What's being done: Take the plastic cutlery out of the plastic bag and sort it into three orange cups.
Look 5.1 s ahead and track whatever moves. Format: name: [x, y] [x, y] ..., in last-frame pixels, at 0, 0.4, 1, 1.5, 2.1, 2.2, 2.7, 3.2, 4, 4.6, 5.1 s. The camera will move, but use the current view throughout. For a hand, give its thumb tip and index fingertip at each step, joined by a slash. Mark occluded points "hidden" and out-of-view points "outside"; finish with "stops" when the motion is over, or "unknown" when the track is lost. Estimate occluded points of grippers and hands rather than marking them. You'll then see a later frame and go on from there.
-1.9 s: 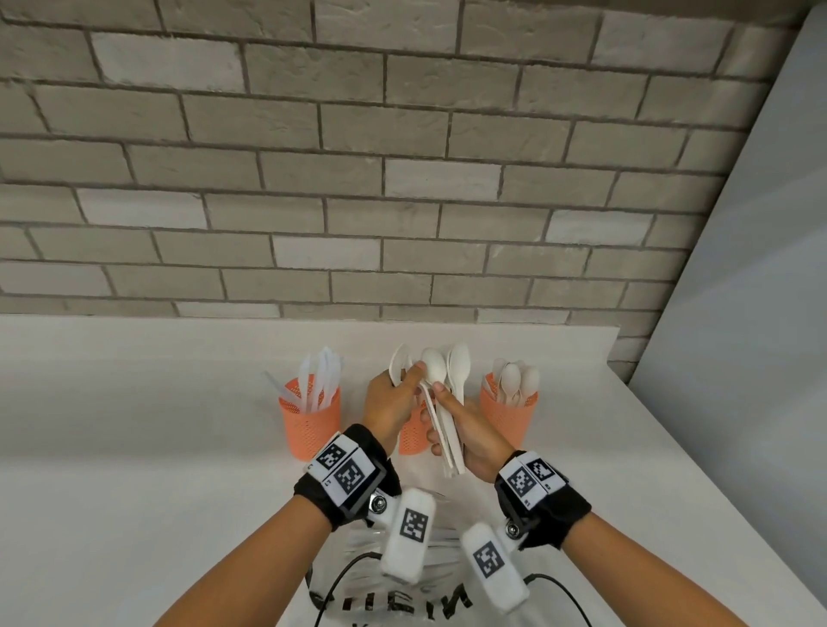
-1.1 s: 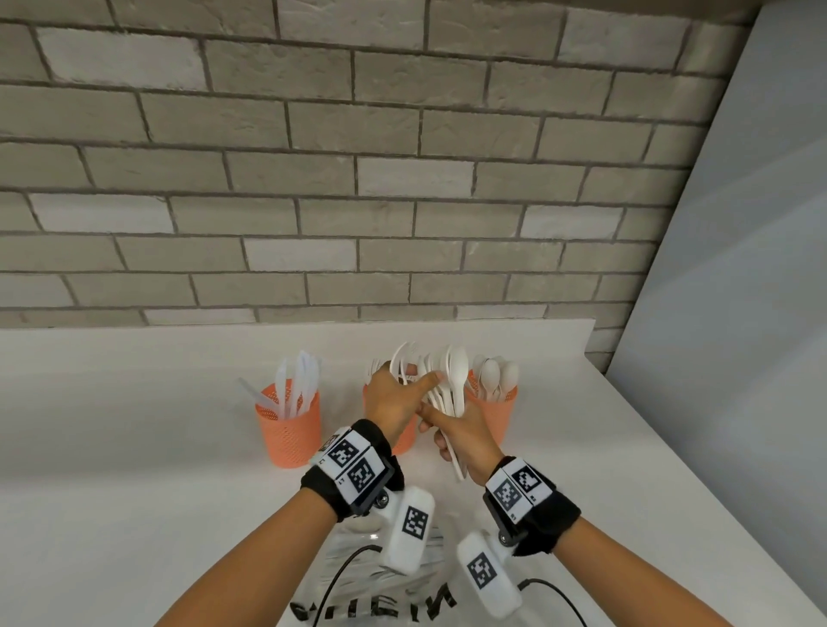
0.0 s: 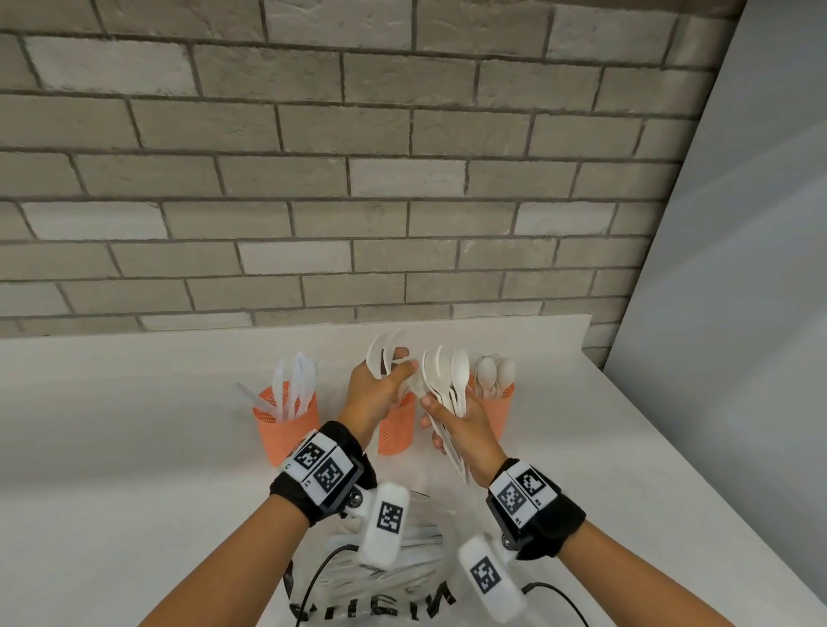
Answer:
bunch of white plastic spoons and forks: [448, 403] [448, 404] [449, 407] [451, 413] [454, 403] [455, 404] [450, 405] [510, 379] [513, 364] [498, 371] hidden
bunch of white plastic forks: [385, 368] [400, 368] [402, 362] [359, 332] [413, 364] [414, 365] [407, 369] [359, 350] [386, 351] [401, 375] hidden
left hand: [413, 360]/[413, 359] [420, 370]/[420, 387] [418, 358]/[404, 350] [357, 302]/[364, 309] [438, 367]/[438, 385] [431, 371]/[434, 387] [428, 360]/[426, 354] [381, 339]/[383, 347] [399, 333]/[406, 351] [406, 364]/[416, 359] [412, 364]/[391, 345]
right hand: [421, 395]/[423, 385] [419, 400]/[422, 383] [421, 405]/[423, 406] [430, 406]/[423, 408] [430, 394]/[421, 387] [431, 395]/[424, 392] [428, 402]/[422, 397] [481, 375]/[485, 376] [497, 345]/[503, 345] [483, 369]/[496, 353] [473, 365]/[476, 345]

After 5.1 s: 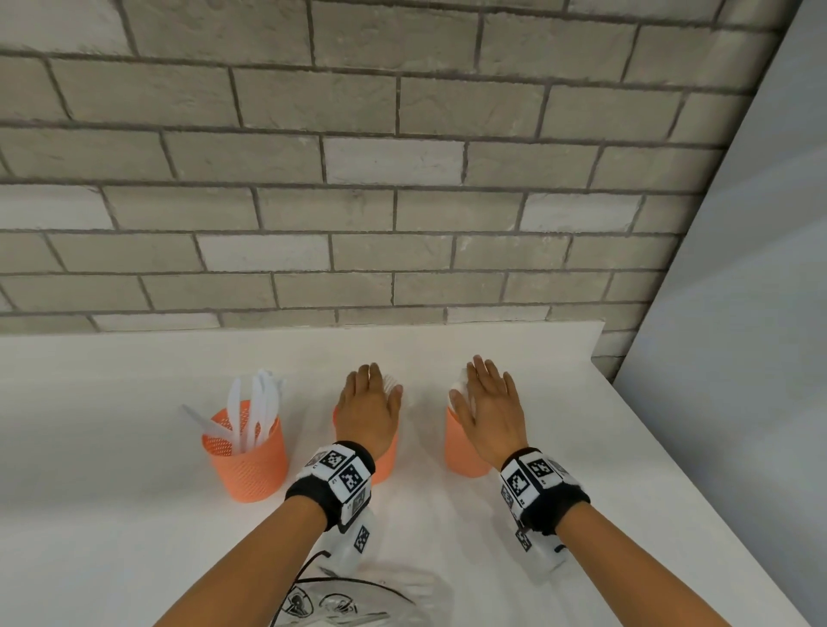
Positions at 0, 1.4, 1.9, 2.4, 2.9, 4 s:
clear printed plastic bag: [355, 605] outside [339, 615] [329, 600] [319, 601] outside
bunch of mixed white plastic cutlery: hidden hidden hidden [321, 587] [319, 571] [324, 570]
left hand: [392, 384]/[371, 360] outside outside/[292, 554] [256, 611]/[286, 553] [251, 598]/[279, 542] [253, 580]/[277, 539]
right hand: [462, 393]/[469, 362] outside/[324, 626] outside/[337, 575] outside/[347, 568] [335, 617]/[342, 563] [336, 612]/[338, 563]

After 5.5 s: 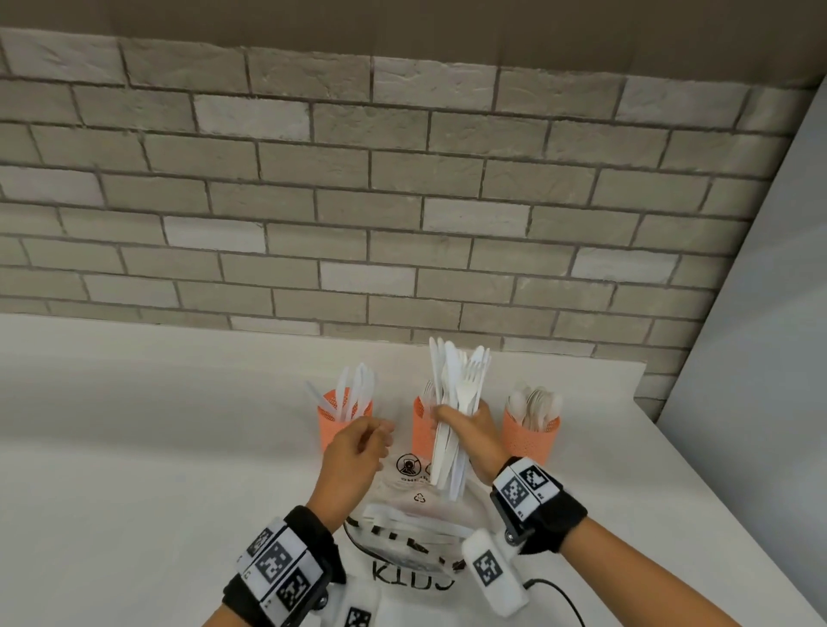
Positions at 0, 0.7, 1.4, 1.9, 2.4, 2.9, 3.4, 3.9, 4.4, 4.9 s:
bunch of mixed white plastic cutlery: [455, 414] [467, 381] [472, 378] [497, 388] [493, 412] [495, 422] [508, 419] [511, 425] [510, 430] [482, 432]
pair of white plastic knives: hidden hidden hidden hidden hidden [465, 411] [444, 387] [453, 383] [455, 389] [424, 407]
left hand: [384, 424]/[398, 430] [443, 411]/[473, 412] unknown
right hand: [432, 416]/[432, 413] [433, 386]/[445, 379] [432, 403]/[443, 390] [464, 395]/[460, 390] [463, 428]/[451, 413] [465, 438]/[445, 423] [472, 429]/[458, 420] [479, 435]/[483, 435] [483, 418]/[479, 433] [457, 421]/[453, 438]

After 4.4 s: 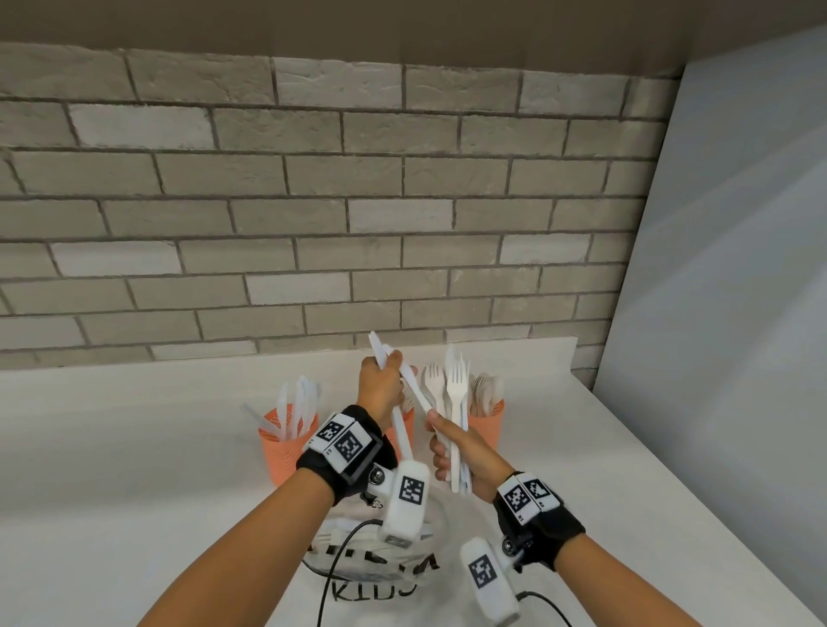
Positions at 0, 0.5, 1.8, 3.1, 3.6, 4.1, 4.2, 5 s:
bunch of mixed white plastic cutlery: [454, 420] [428, 426] [415, 397] [416, 407] [435, 387] [450, 389] [449, 390] [429, 401]
pair of white plastic knives: [397, 388] [368, 411] [301, 384] hidden hidden hidden hidden hidden
bunch of white plastic knives: hidden hidden hidden hidden [420, 376] [427, 394] [426, 395] [295, 358]
left hand: [397, 352]/[401, 363] [352, 365]/[362, 374] [304, 353]/[310, 349] [438, 372]/[436, 375] [422, 342]/[412, 341] [415, 350]/[419, 346] [419, 354]/[422, 351] [291, 329]/[290, 322]
right hand: [426, 412]/[424, 428] [402, 419]/[400, 437] [399, 410]/[401, 418] [382, 434]/[391, 436] [402, 402]/[414, 415] [428, 383]/[418, 413] [426, 384]/[415, 411] [413, 395]/[416, 418]

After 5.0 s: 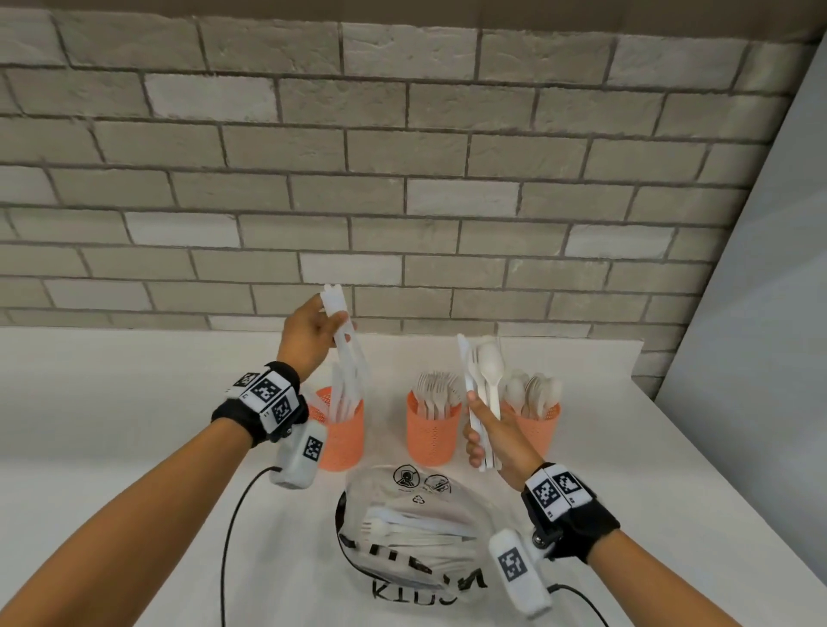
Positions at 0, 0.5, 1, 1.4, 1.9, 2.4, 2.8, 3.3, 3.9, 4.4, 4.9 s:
bunch of mixed white plastic cutlery: [483, 401] [467, 399] [465, 399] [451, 397] [466, 407] [470, 408] [475, 407] [462, 401] [479, 398] [495, 396] [503, 409]
bunch of white plastic knives: [346, 343] [335, 380] [345, 391] hidden hidden hidden hidden hidden hidden hidden hidden
white plastic knife: [470, 388] [452, 387] [450, 386] [436, 385] [399, 355] [329, 381] hidden hidden hidden hidden hidden
few white plastic forks: hidden hidden hidden hidden hidden hidden hidden [453, 398] [467, 398] [424, 381] [448, 411]
left hand: [344, 313]/[344, 305] [335, 369]/[330, 342] [332, 383]/[330, 355] [397, 352]/[404, 346] [381, 321]/[369, 297] [326, 360]/[327, 339] [331, 383]/[325, 353] [447, 375]/[439, 378] [453, 365]/[452, 371] [415, 352]/[421, 349] [488, 380]/[480, 395]
right hand: [466, 393]/[469, 418] [450, 392]/[443, 408] [449, 392]/[442, 409] [438, 391]/[428, 414] [444, 398]/[438, 424] [458, 396]/[445, 418] [468, 396]/[435, 406] [454, 401]/[430, 406] [471, 388]/[453, 409] [489, 389]/[466, 394] [485, 404]/[466, 410]

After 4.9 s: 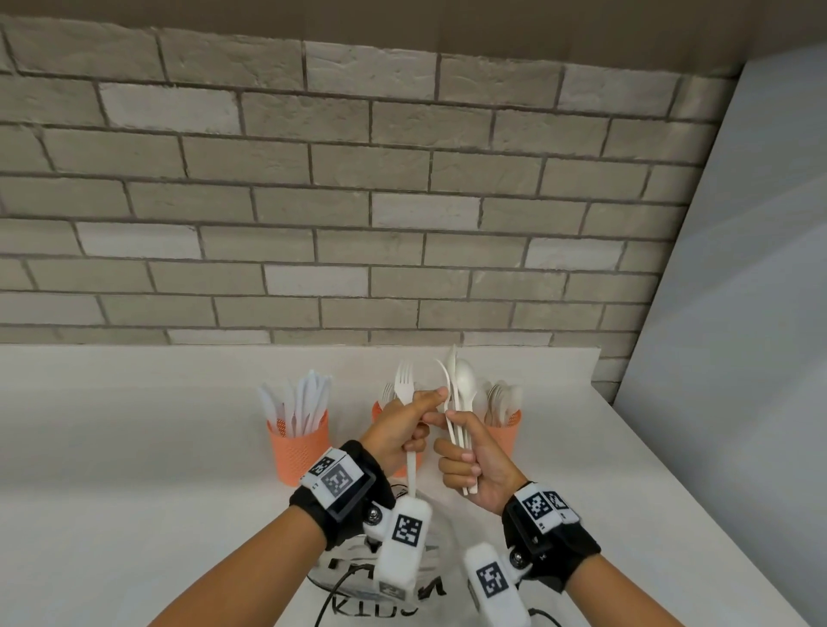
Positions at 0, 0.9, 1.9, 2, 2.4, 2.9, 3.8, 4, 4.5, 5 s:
bunch of mixed white plastic cutlery: [461, 416] [472, 404] [445, 411] [452, 400] [442, 407] [444, 410] [512, 382] [519, 373] [504, 392] hidden
few white plastic forks: [408, 420] [388, 416] [400, 420] [391, 425] [397, 421] [403, 419] [358, 361] [379, 367] [398, 387] hidden
left hand: [447, 388]/[440, 403] [390, 375]/[404, 383] [436, 377]/[434, 403] [402, 372]/[415, 397] [425, 378]/[420, 403] [409, 391]/[421, 397] [357, 326]/[363, 354] [383, 334]/[386, 361] [399, 363]/[411, 378] [397, 383]/[402, 368]
right hand: [444, 412]/[425, 418] [472, 425]/[462, 422] [444, 408]/[433, 438] [451, 409]/[443, 437] [439, 414]/[434, 434] [438, 419]/[433, 430] [501, 361]/[490, 382] [509, 357]/[501, 371] [489, 387]/[514, 373] [483, 396]/[483, 362]

